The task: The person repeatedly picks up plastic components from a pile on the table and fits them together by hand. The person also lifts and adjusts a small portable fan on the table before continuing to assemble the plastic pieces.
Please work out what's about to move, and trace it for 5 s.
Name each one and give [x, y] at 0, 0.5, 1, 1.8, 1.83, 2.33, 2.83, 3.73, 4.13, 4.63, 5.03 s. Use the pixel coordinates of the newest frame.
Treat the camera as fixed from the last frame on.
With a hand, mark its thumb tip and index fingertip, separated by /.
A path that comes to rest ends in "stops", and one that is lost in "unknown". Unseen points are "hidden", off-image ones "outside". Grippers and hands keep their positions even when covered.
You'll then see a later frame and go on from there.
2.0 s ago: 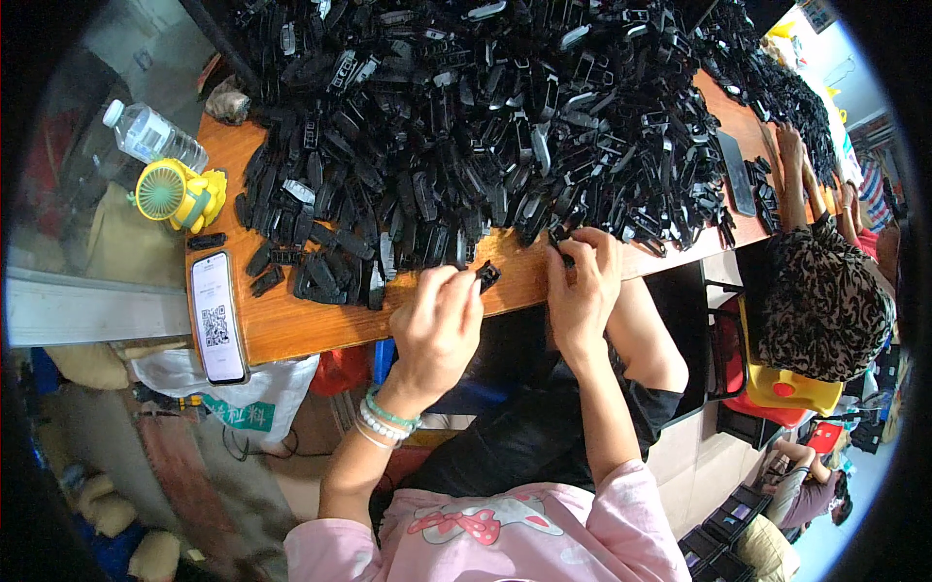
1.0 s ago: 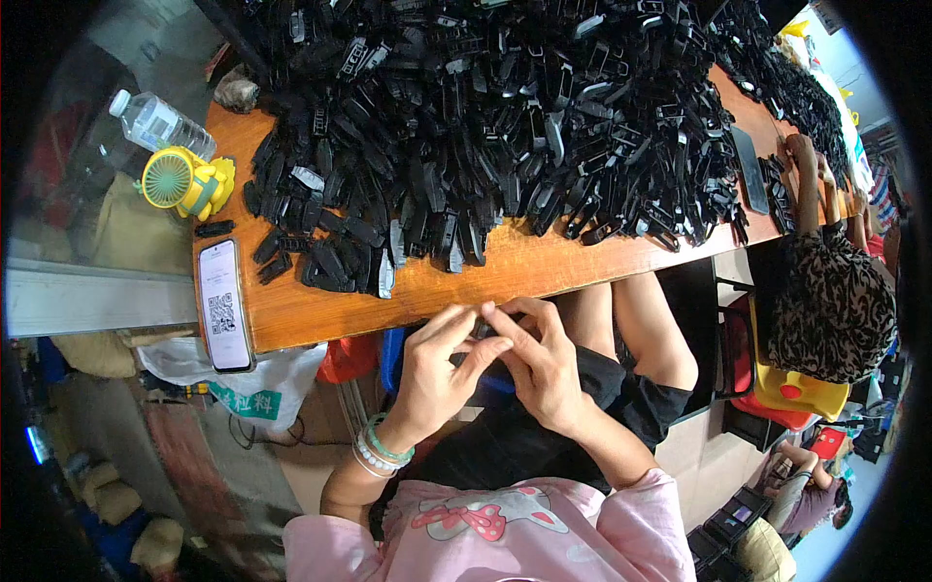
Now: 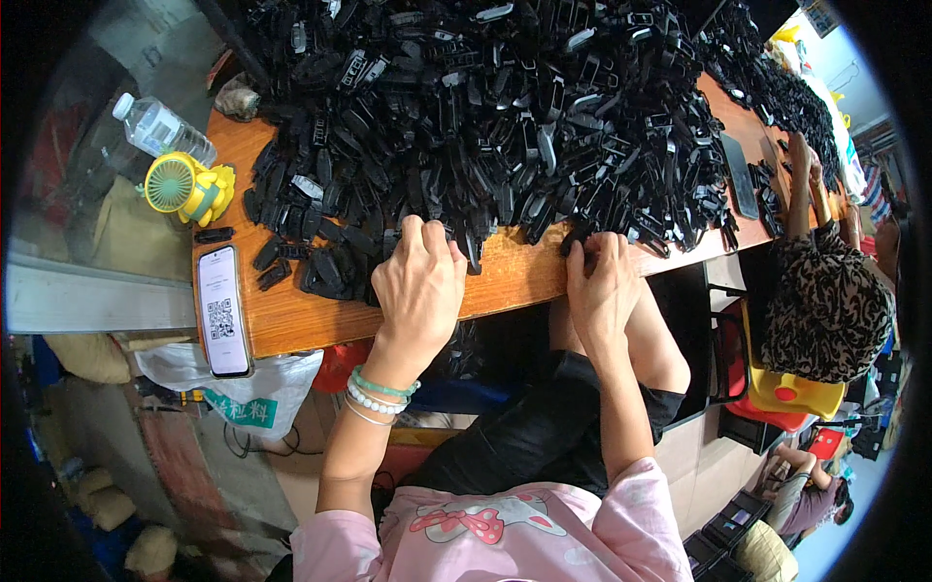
black plastic clip cover: hidden [420, 259] [457, 332] [488, 354] [487, 356] hidden hidden hidden hidden hidden hidden
black plastic clip frame: [577, 237] [563, 280] [485, 335] [495, 356] [494, 357] hidden hidden hidden hidden hidden hidden
black plastic clip cover: [447, 260] [447, 260] [447, 260] [447, 260] [447, 260] [447, 255] [426, 274] [460, 331] [454, 349] hidden hidden
black plastic clip frame: hidden [559, 247] [559, 247] [559, 247] [559, 247] [567, 239] [566, 276] [472, 331] [463, 352] hidden hidden
black plastic clip frame: hidden hidden [472, 256] [472, 256] [472, 256] [472, 256] [472, 256] [472, 256] [472, 256] [473, 261] [503, 281]
left hand: [453, 245]/[433, 231] [426, 269]/[409, 257] [461, 345]/[458, 315] [478, 363]/[479, 331] [478, 367]/[482, 336] [448, 268]/[431, 266] [424, 298]/[426, 281] [475, 348]/[461, 330] [451, 359]/[461, 338] [392, 293]/[375, 288] [377, 301]/[369, 297]
right hand: [576, 243]/[594, 244] [549, 291]/[568, 262] [482, 358]/[476, 312] [484, 368]/[487, 325] [482, 370]/[488, 331] [558, 256]/[566, 251] [570, 277]/[576, 249] [478, 356]/[467, 314] [468, 358]/[468, 341] [467, 270]/[477, 240] [506, 292]/[495, 260]

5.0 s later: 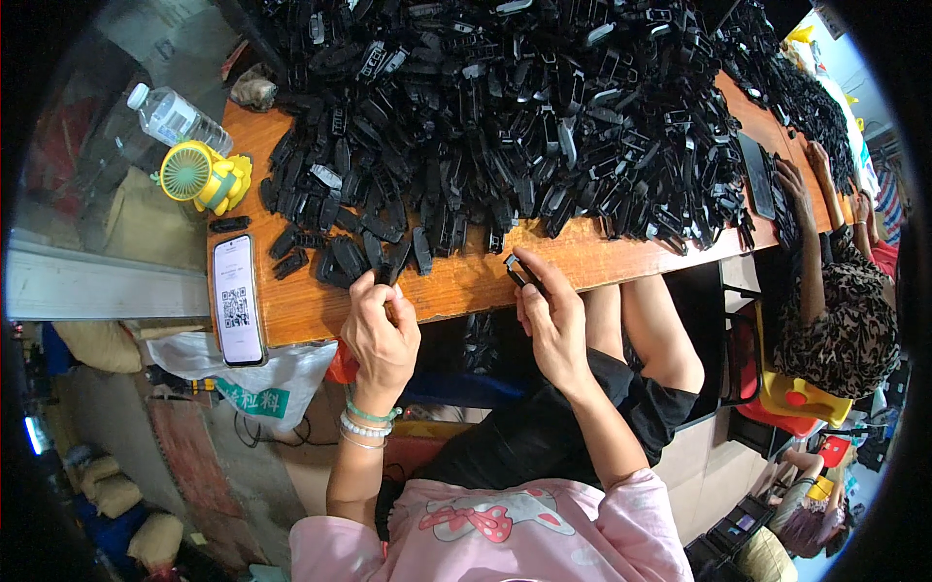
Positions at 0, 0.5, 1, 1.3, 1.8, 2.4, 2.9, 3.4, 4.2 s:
black plastic clip cover: [384, 276] [460, 332] [468, 336] [466, 335] [457, 371] hidden hidden hidden hidden
black plastic clip frame: [523, 274] [487, 332] [483, 338] [478, 336] [464, 371] hidden hidden hidden hidden
left hand: [396, 292]/[387, 287] [467, 343]/[457, 313] [474, 350]/[465, 322] [472, 336]/[462, 305] [305, 326]/[281, 307] [255, 290]/[220, 275] [441, 214]/[442, 189] [429, 180]/[445, 146] [438, 188]/[429, 180]
right hand: [525, 285]/[514, 253] [491, 346]/[476, 304] [503, 364]/[482, 314] [483, 363]/[470, 319] [472, 389]/[470, 360] [508, 315]/[509, 298] [604, 168]/[599, 145] [576, 199]/[571, 164] [516, 283]/[510, 244]

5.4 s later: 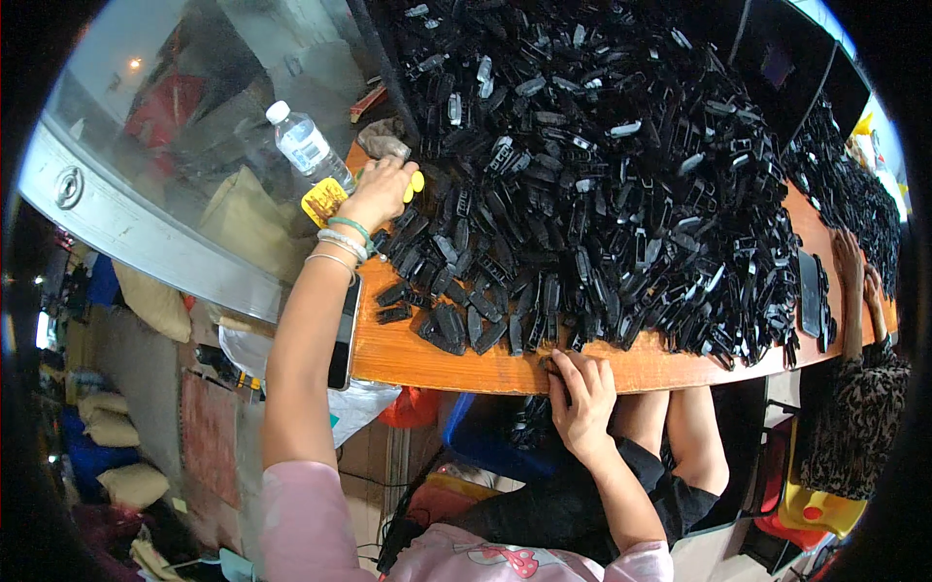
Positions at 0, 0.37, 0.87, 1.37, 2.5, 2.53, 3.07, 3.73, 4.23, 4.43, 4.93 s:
yellow and green portable fan: [354, 194] [350, 182] [319, 215] [340, 183] [341, 209] [341, 207] [322, 223] [342, 213] [332, 212] [316, 199] [344, 185]
black plastic clip frame: [552, 365] [553, 365] [555, 367] [555, 364] [551, 373] [552, 371] hidden hidden hidden hidden [400, 174]
left hand: [393, 195]/[412, 166] [371, 186]/[403, 151] [344, 238]/[355, 212] [362, 214]/[385, 197] [347, 226]/[374, 203] [346, 223]/[372, 201] [337, 260]/[337, 222] [352, 263]/[356, 243] [330, 262]/[345, 227] [328, 224]/[348, 182] [352, 227]/[385, 203]
right hand: [555, 379]/[558, 350] [559, 377]/[561, 351] [559, 377]/[563, 351] [558, 374]/[563, 348] [554, 383]/[561, 356] [555, 382]/[561, 355] [438, 243]/[437, 242] [371, 184]/[382, 192] [372, 194]/[387, 198] [382, 187]/[391, 192] [382, 161]/[378, 155]

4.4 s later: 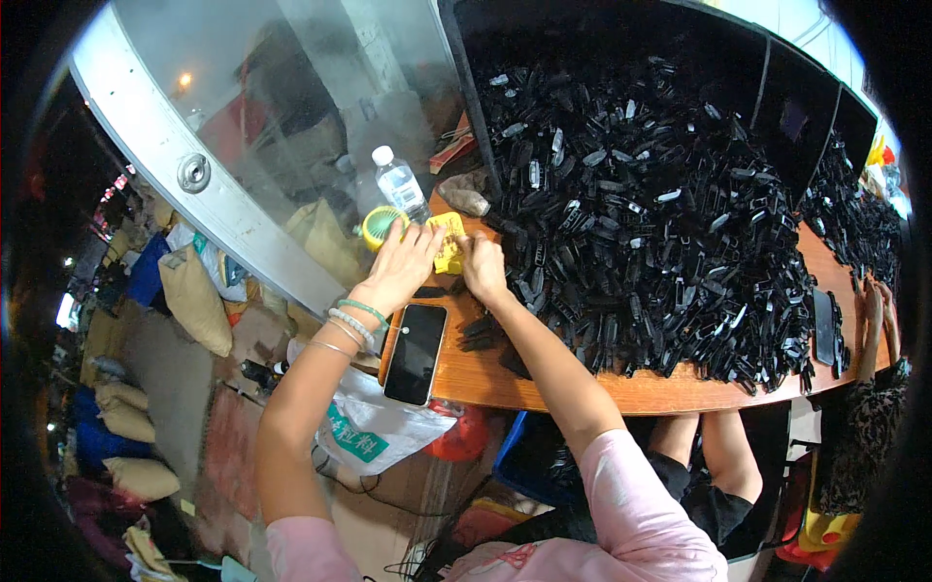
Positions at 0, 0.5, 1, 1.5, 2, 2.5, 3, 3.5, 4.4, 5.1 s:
yellow and green portable fan: [415, 237] [442, 228] [439, 231] [446, 227] [448, 226] [447, 232] [447, 230] [446, 230] [444, 223] [449, 220]
black plastic clip frame: hidden [481, 224] [485, 224] [498, 239] hidden hidden hidden hidden [567, 393] [571, 396]
left hand: [417, 260]/[438, 226] [436, 266]/[468, 248] [425, 259]/[459, 241] [423, 270]/[440, 246] [440, 238]/[444, 238] [447, 256]/[448, 247] [444, 240]/[449, 239] [464, 241]/[451, 224] [466, 225]/[432, 207] [475, 222]/[420, 207]
right hand: [464, 234]/[470, 239] [468, 211]/[462, 205] [468, 213]/[454, 207] [485, 224]/[467, 223] [466, 242]/[471, 231] [466, 255]/[467, 238] [466, 251]/[468, 244] [520, 283]/[507, 276] [550, 382]/[533, 380] [556, 381]/[540, 380]

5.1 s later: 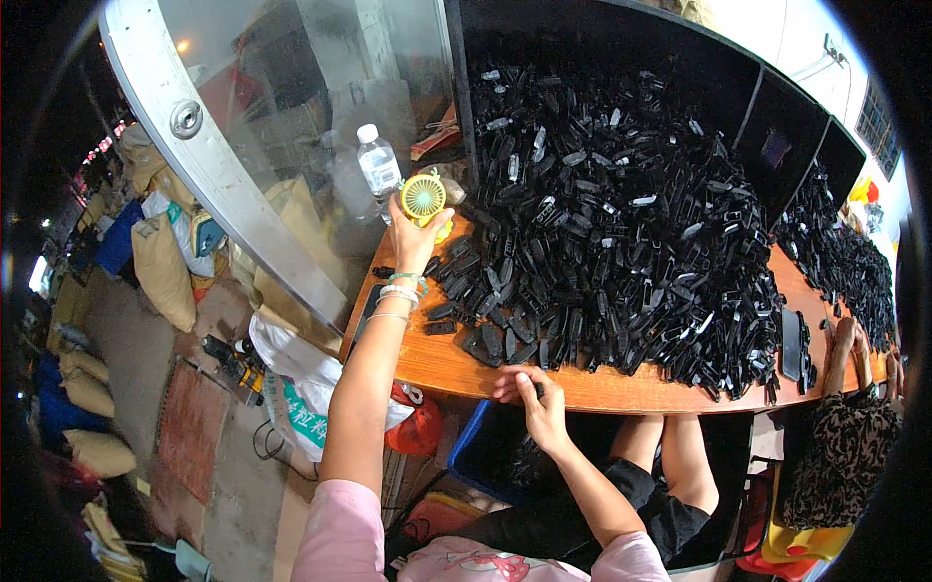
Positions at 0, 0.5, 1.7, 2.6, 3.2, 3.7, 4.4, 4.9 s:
black plastic clip frame: [534, 388] [529, 413] [573, 434] [578, 437] [576, 429] [576, 424] [574, 448] hidden
black plastic clip cover: hidden hidden [555, 434] [566, 434] [565, 427] [569, 421] [568, 446] hidden
left hand: [452, 210]/[399, 192] [413, 263]/[411, 259] [554, 444]/[555, 425] [564, 441]/[564, 422] [563, 438]/[556, 424] [570, 431]/[564, 417] [564, 431]/[561, 402] [597, 367]/[591, 352]
right hand: [520, 372]/[504, 370] [503, 405]/[511, 387] [577, 449]/[578, 409] [583, 450]/[585, 422] [577, 440]/[578, 417] [570, 445]/[581, 412] [565, 456]/[571, 439] [671, 370]/[683, 365]

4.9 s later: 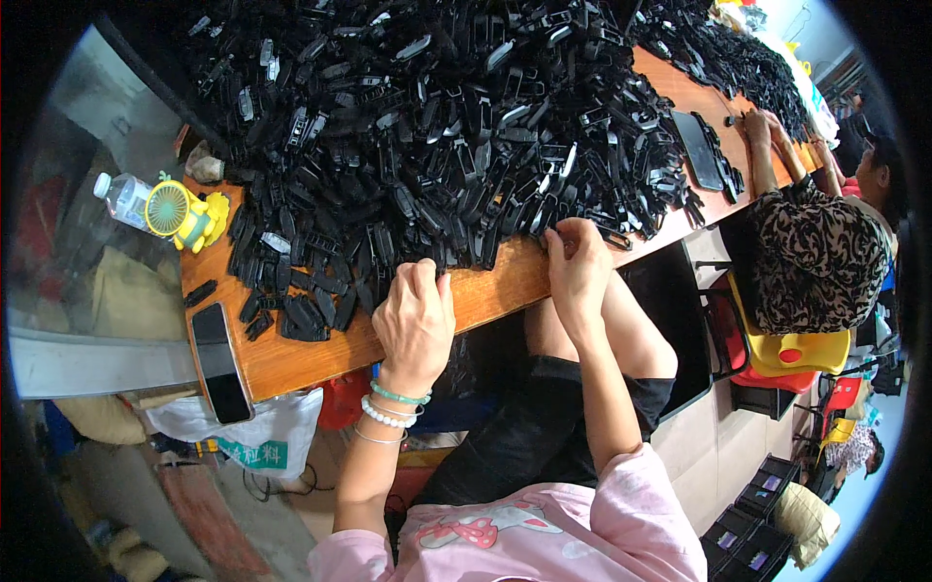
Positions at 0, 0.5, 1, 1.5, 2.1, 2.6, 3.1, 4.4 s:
black plastic clip cover: hidden [424, 287] [407, 300] [436, 341] [444, 344] [440, 354] [451, 369] hidden
black plastic clip frame: [553, 237] [539, 245] [452, 319] [473, 328] [457, 344] [451, 354] [458, 370] hidden
black plastic clip frame: hidden hidden [425, 295] [425, 295] [425, 295] [425, 295] [425, 295] [476, 342]
left hand: [446, 276]/[427, 264] [430, 294]/[415, 279] [404, 317]/[396, 313] [436, 354]/[430, 328] [447, 355]/[432, 335] [448, 354]/[435, 332] [443, 373]/[444, 350] [447, 362]/[438, 335]
right hand: [550, 233]/[562, 222] [542, 255]/[550, 247] [460, 334]/[453, 322] [471, 340]/[467, 303] [461, 362]/[451, 319] [458, 368]/[444, 330] [457, 382]/[453, 357] [468, 359]/[468, 325]

